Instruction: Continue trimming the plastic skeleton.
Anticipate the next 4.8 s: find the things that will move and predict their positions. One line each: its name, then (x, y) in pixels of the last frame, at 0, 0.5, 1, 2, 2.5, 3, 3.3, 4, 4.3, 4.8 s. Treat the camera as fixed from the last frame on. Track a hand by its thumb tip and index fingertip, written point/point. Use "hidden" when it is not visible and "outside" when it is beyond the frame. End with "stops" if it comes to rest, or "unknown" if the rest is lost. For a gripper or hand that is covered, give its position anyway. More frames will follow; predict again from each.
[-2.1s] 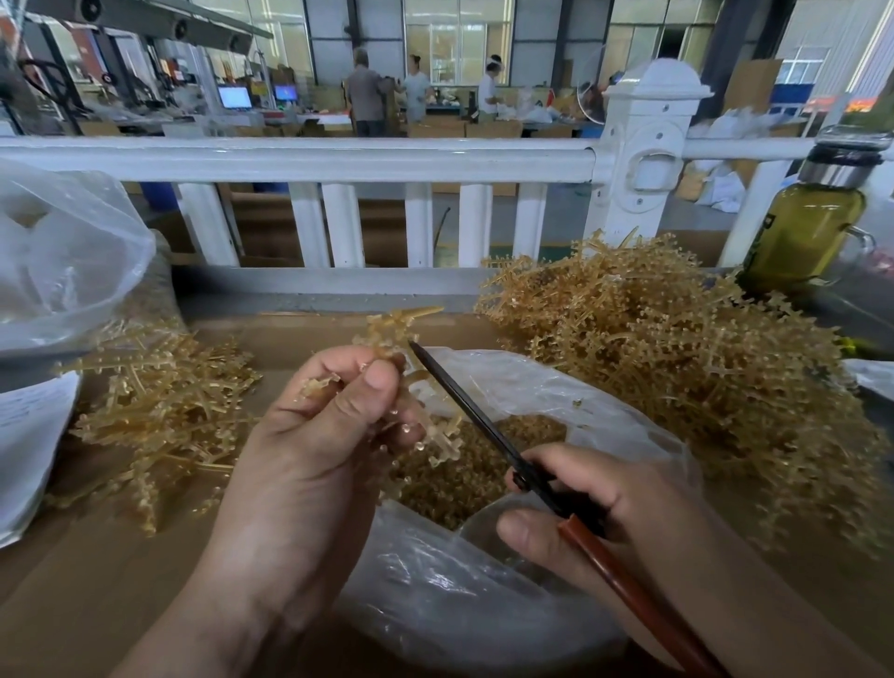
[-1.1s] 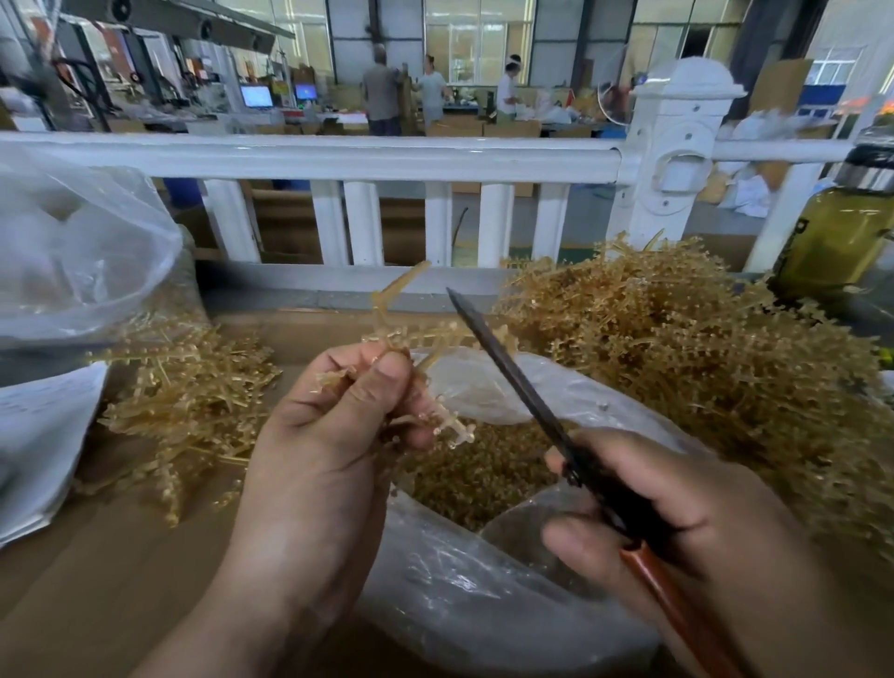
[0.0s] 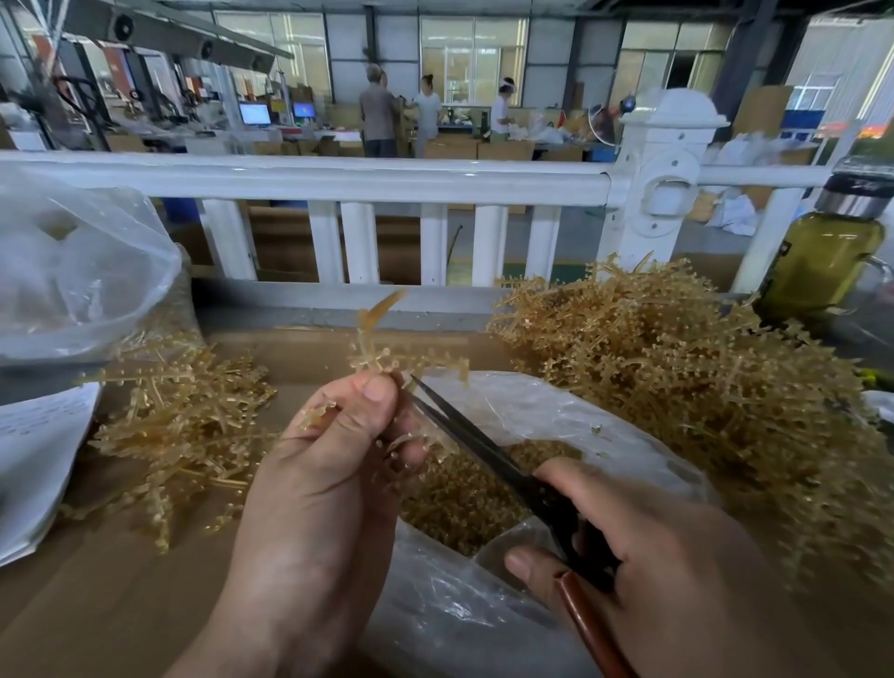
scissors with red handles: (542, 500) (543, 506) (553, 509) (551, 508) (542, 516) (532, 515) (530, 515) stops
amber plastic branched skeleton: (395, 375) (401, 377) (409, 384) (413, 386) (410, 393) (411, 392) (409, 392) (417, 400) stops
left hand: (394, 389)/(396, 389) (406, 397)/(399, 401) (406, 393)/(403, 396) (414, 401)/(407, 411) (413, 391)/(403, 392) (389, 389)/(405, 396) (385, 389)/(398, 395) (399, 397)/(421, 401) stops
right hand: (498, 558)/(517, 484) (515, 557)/(524, 442) (516, 564)/(537, 516) (524, 545)/(538, 517) (512, 577)/(514, 492) (495, 580)/(517, 444) (503, 593)/(509, 449) (484, 564)/(506, 514) (476, 552)/(497, 516) (491, 577)/(505, 468)

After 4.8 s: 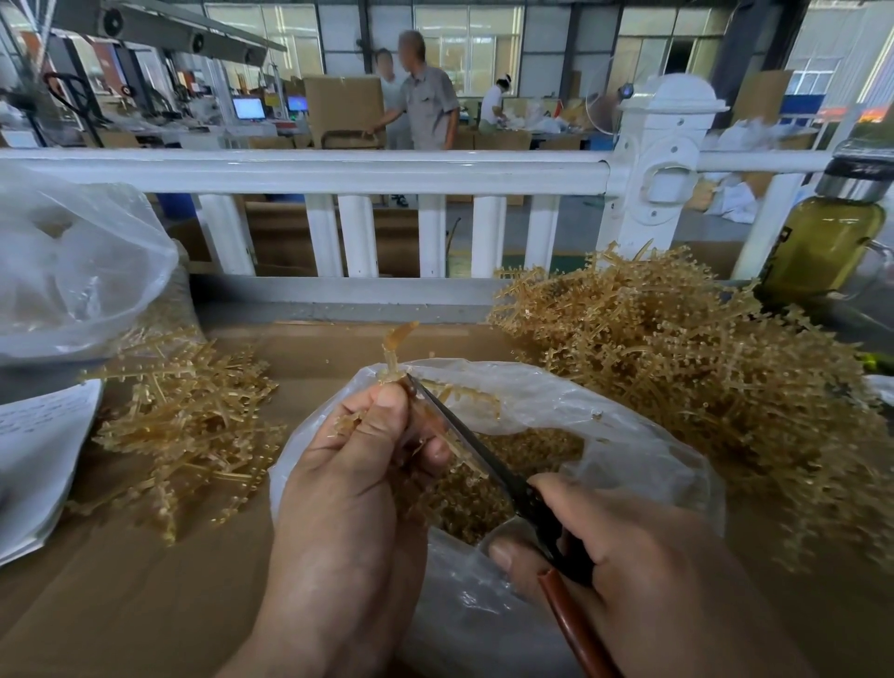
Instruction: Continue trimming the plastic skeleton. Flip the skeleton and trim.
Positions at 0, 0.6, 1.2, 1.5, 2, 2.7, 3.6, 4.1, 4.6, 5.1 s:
scissors with red handles: (528, 500) (530, 494) (534, 500) (567, 468) (631, 417) (707, 391) (557, 488) (544, 500) stops
amber plastic branched skeleton: (419, 391) (426, 388) (426, 391) (427, 397) (532, 440) (585, 438) (385, 344) (401, 342) (421, 347) (434, 357)
left hand: (401, 391)/(418, 394) (411, 391)/(429, 393) (411, 391)/(427, 403) (403, 385)/(421, 399) (515, 444)/(521, 456) (540, 457)/(535, 493) (359, 359)/(357, 375) (363, 360)/(369, 379) (381, 369)/(385, 392) (391, 379)/(398, 400)
right hand: (497, 563)/(508, 456) (513, 558)/(504, 431) (496, 533)/(513, 461) (518, 505)/(513, 443) (614, 449)/(548, 410) (623, 426)/(633, 371) (548, 595)/(511, 447) (508, 599)/(504, 475) (510, 587)/(512, 484) (512, 575)/(527, 505)

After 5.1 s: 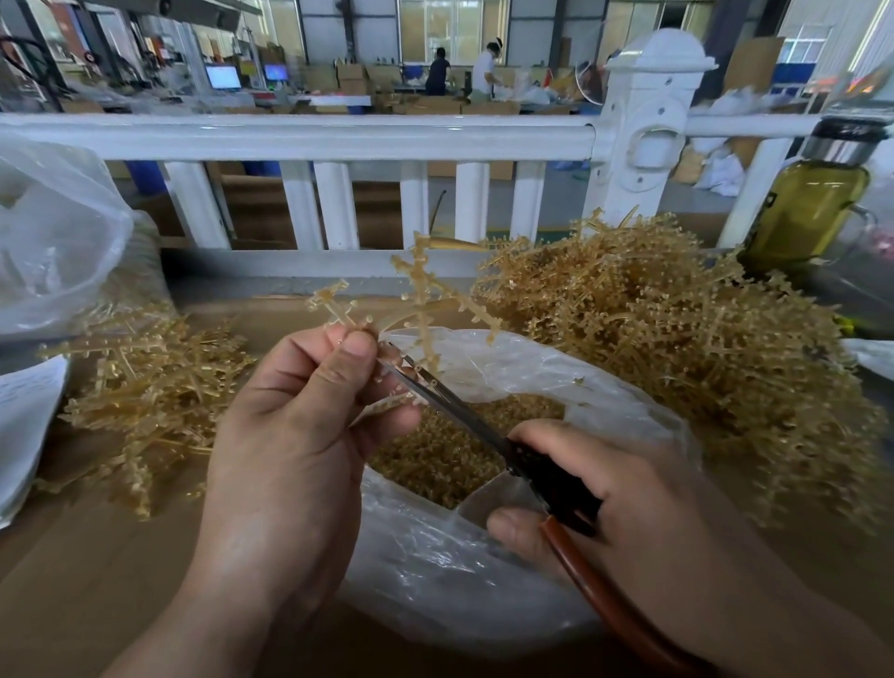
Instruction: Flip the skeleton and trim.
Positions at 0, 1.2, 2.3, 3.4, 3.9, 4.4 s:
right hand: (486, 535)/(504, 468) (488, 530)/(502, 451) (490, 521)/(506, 463) (498, 523)/(514, 472) (501, 509)/(521, 482) (497, 504)/(522, 490)

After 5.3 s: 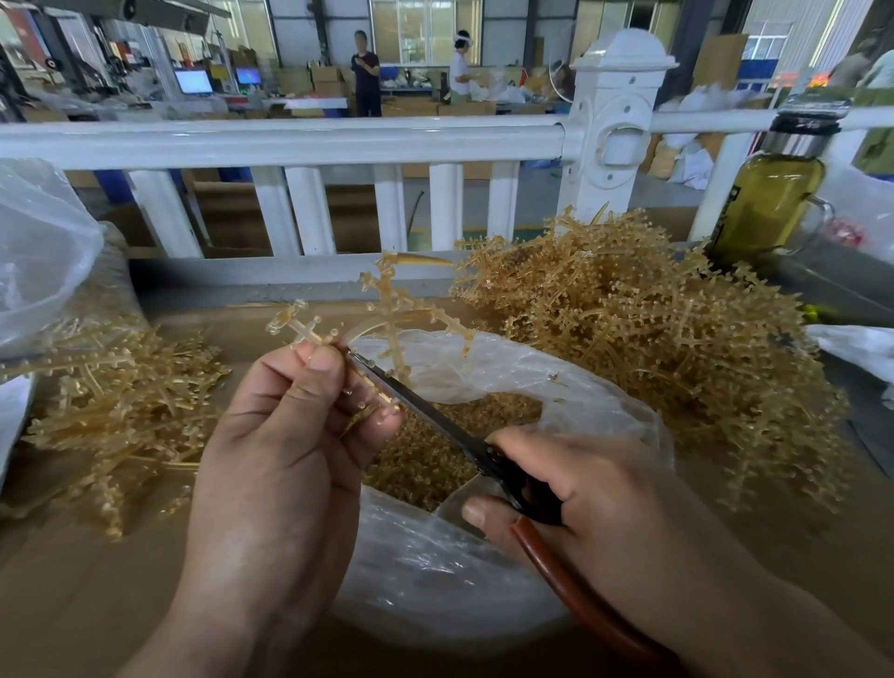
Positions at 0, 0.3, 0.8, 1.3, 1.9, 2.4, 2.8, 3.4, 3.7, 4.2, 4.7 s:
amber plastic branched skeleton: (377, 328) (375, 329) (377, 327) (380, 329) (377, 330) (379, 332) (376, 334) (387, 349) (368, 363) (387, 367) (394, 378)
left hand: (327, 350)/(340, 377) (326, 351)/(338, 375) (326, 350)/(337, 375) (333, 363)/(339, 374) (333, 361)/(339, 373) (334, 364)/(340, 377) (335, 357)/(336, 366) (342, 360)/(348, 376) (327, 353)/(331, 377) (358, 365)/(348, 372) (366, 375)/(371, 395)
right hand: (472, 506)/(492, 488) (465, 504)/(502, 497) (470, 509)/(498, 484) (471, 509)/(492, 486) (460, 507)/(508, 494) (462, 505)/(504, 500) (452, 522)/(470, 472) (486, 521)/(499, 475) (470, 533)/(482, 495) (471, 525)/(468, 446) (475, 524)/(475, 426)

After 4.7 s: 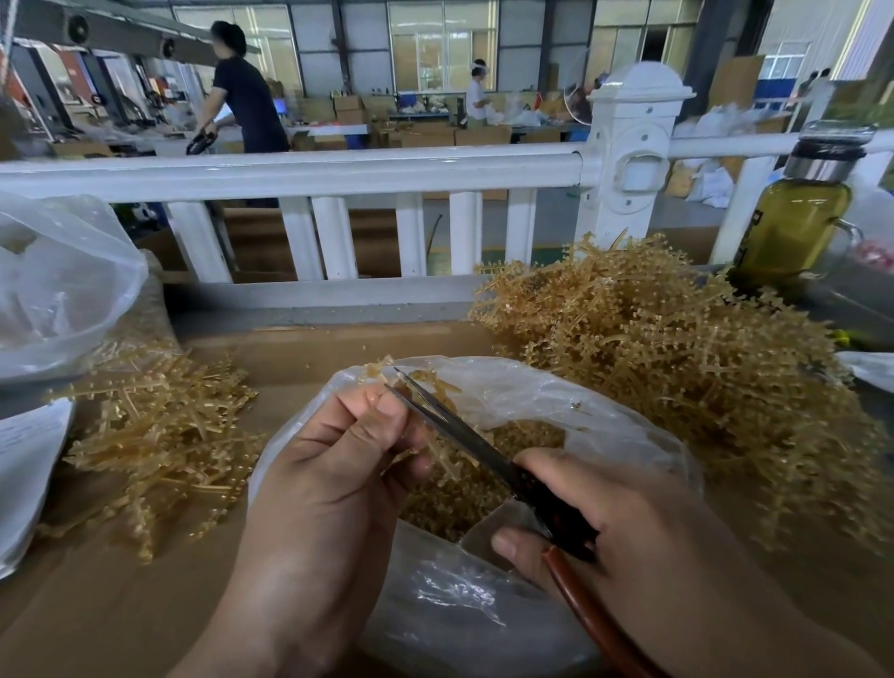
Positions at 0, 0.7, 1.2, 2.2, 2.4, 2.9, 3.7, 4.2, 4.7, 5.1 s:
amber plastic branched skeleton: (426, 408) (431, 412) (435, 413) (435, 413) (432, 412) (430, 413) (436, 417) (431, 444) (436, 456) (429, 467)
left hand: (399, 405)/(404, 425) (405, 405)/(417, 417) (404, 405)/(418, 421) (404, 405)/(419, 420) (411, 403)/(417, 421) (405, 406)/(414, 420) (430, 410)/(412, 428) (373, 394)/(395, 412) (397, 396)/(403, 407) (375, 395)/(398, 413)
right hand: (509, 559)/(504, 456) (500, 541)/(510, 496) (503, 532)/(514, 504) (507, 536)/(515, 495) (504, 531)/(517, 504) (499, 535)/(517, 497) (502, 529)/(543, 522) (496, 532)/(536, 525) (506, 525)/(519, 504) (501, 535)/(514, 477)

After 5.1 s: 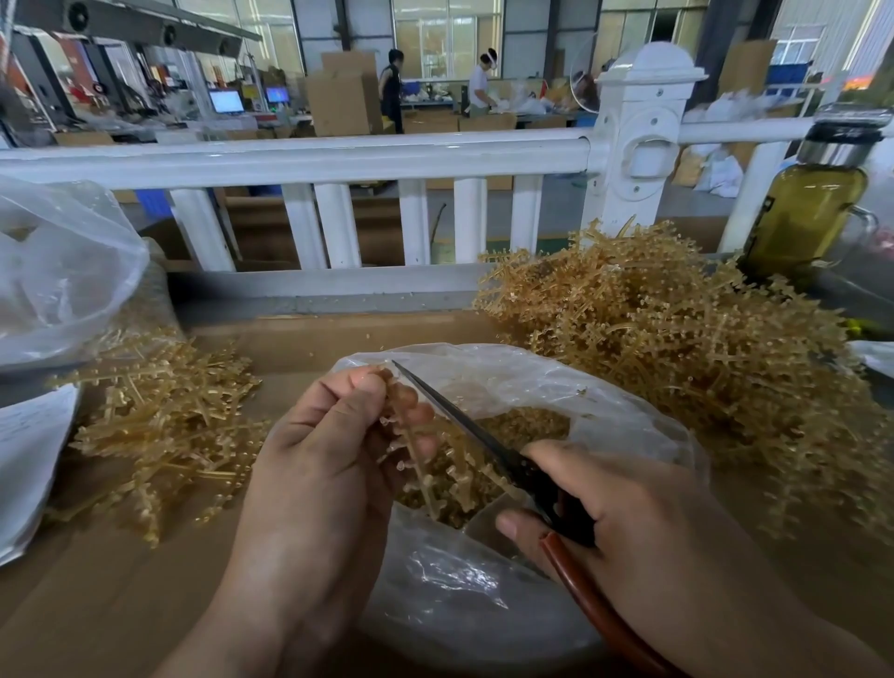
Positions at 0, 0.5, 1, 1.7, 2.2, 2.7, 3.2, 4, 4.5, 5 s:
scissors with red handles: (522, 471) (515, 484) (518, 479) (516, 483) (510, 484) (515, 476) (515, 479) (584, 412) (578, 443) (642, 405)
amber plastic branched skeleton: (430, 454) (424, 462) (431, 461) (429, 463) (425, 466) (440, 471) (441, 478) (436, 470) (491, 562) (539, 520)
left hand: (376, 381)/(399, 399) (370, 378)/(397, 400) (381, 384)/(394, 406) (376, 380)/(394, 403) (371, 382)/(384, 394) (394, 389)/(416, 392) (388, 389)/(411, 402) (390, 392)/(405, 405) (525, 472)/(515, 477) (478, 534)/(522, 489)
right hand: (503, 522)/(517, 465) (498, 560)/(496, 456) (492, 544)/(512, 486) (496, 540)/(509, 500) (489, 554)/(498, 481) (487, 533)/(499, 487) (500, 532)/(504, 469) (542, 467)/(539, 398) (514, 477)/(521, 400) (571, 435)/(583, 379)

